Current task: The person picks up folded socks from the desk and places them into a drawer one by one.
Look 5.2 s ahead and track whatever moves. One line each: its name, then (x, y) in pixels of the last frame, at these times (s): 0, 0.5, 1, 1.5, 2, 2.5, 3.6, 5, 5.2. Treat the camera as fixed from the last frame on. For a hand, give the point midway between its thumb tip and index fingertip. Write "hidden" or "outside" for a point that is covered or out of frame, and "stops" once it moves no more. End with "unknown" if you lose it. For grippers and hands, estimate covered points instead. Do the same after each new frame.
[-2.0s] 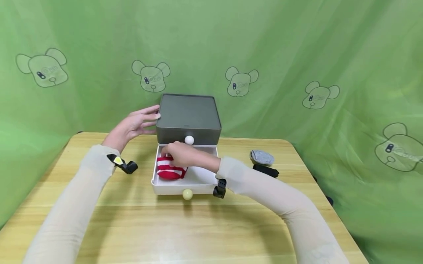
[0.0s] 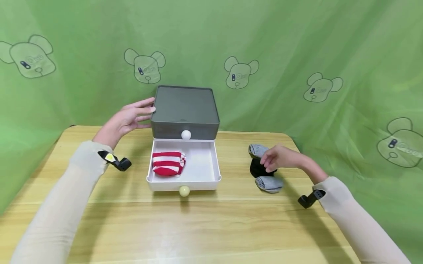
gray folded socks: (269, 184) (269, 187) (263, 188) (245, 179) (241, 168) (231, 145) (199, 163) stops
right hand: (273, 167) (275, 182) (268, 184) (250, 175) (246, 164) (238, 143) (205, 158) stops

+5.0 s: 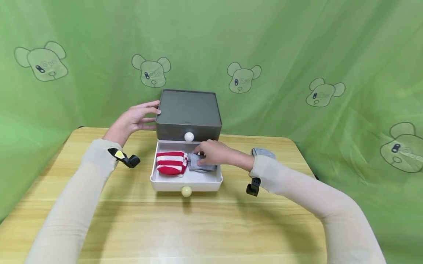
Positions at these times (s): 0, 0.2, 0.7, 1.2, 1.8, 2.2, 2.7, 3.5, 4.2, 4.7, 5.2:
white drawer with yellow knob: (186, 175) (186, 175) (186, 175) (186, 175) (186, 174) (186, 170) (187, 163) (188, 151) stops
right hand: (206, 160) (207, 159) (197, 170) (198, 215) (191, 198) (190, 194) (192, 186) (193, 165) (192, 159) (201, 166) (199, 166)

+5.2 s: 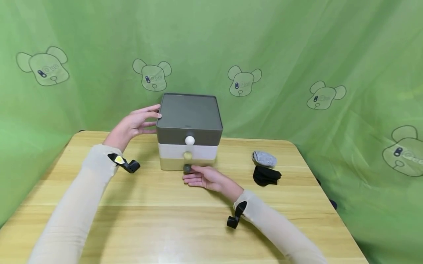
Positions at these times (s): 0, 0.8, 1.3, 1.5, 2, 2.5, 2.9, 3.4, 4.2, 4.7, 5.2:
yellow drawer with gray knob: (187, 165) (187, 165) (187, 174) (187, 179) (186, 185) stops
right hand: (199, 169) (196, 170) (196, 186) (197, 194) (195, 206) (196, 211) (198, 208) (201, 216) (265, 157) (274, 169) (273, 171)

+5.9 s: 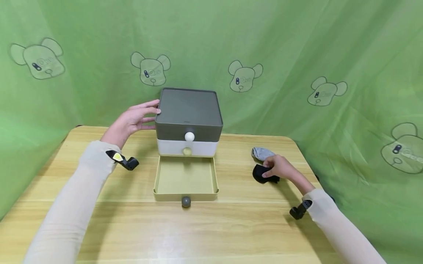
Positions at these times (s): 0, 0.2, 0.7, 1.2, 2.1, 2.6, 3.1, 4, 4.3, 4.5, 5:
black folded socks: (266, 174) (265, 175) (259, 173) (246, 163) (190, 163) (179, 171) (173, 177) stops
right hand: (273, 172) (271, 172) (265, 170) (252, 162) (200, 161) (188, 168) (182, 174) stops

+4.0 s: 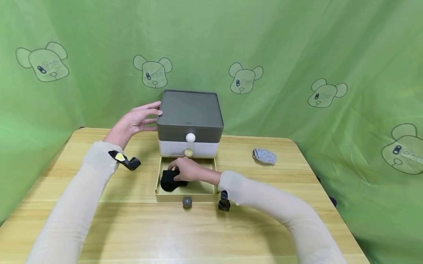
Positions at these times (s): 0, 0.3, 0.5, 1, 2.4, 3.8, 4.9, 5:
gray folded socks: (265, 156) (265, 156) (265, 156) (265, 156) (265, 156) (262, 158) (228, 155) (224, 156)
right hand: (183, 174) (181, 174) (181, 173) (183, 172) (277, 147) (272, 154) (237, 152) (233, 153)

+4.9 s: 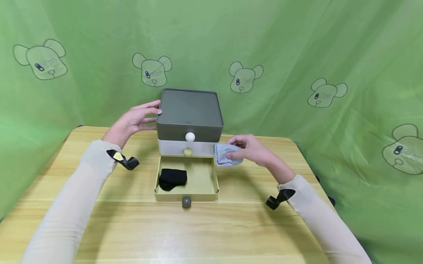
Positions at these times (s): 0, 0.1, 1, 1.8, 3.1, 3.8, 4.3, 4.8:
gray folded socks: (228, 155) (224, 156) (204, 171) (198, 178) stops
right hand: (237, 152) (233, 153) (215, 167) (209, 173) (204, 170) (199, 214) (196, 205) (194, 192)

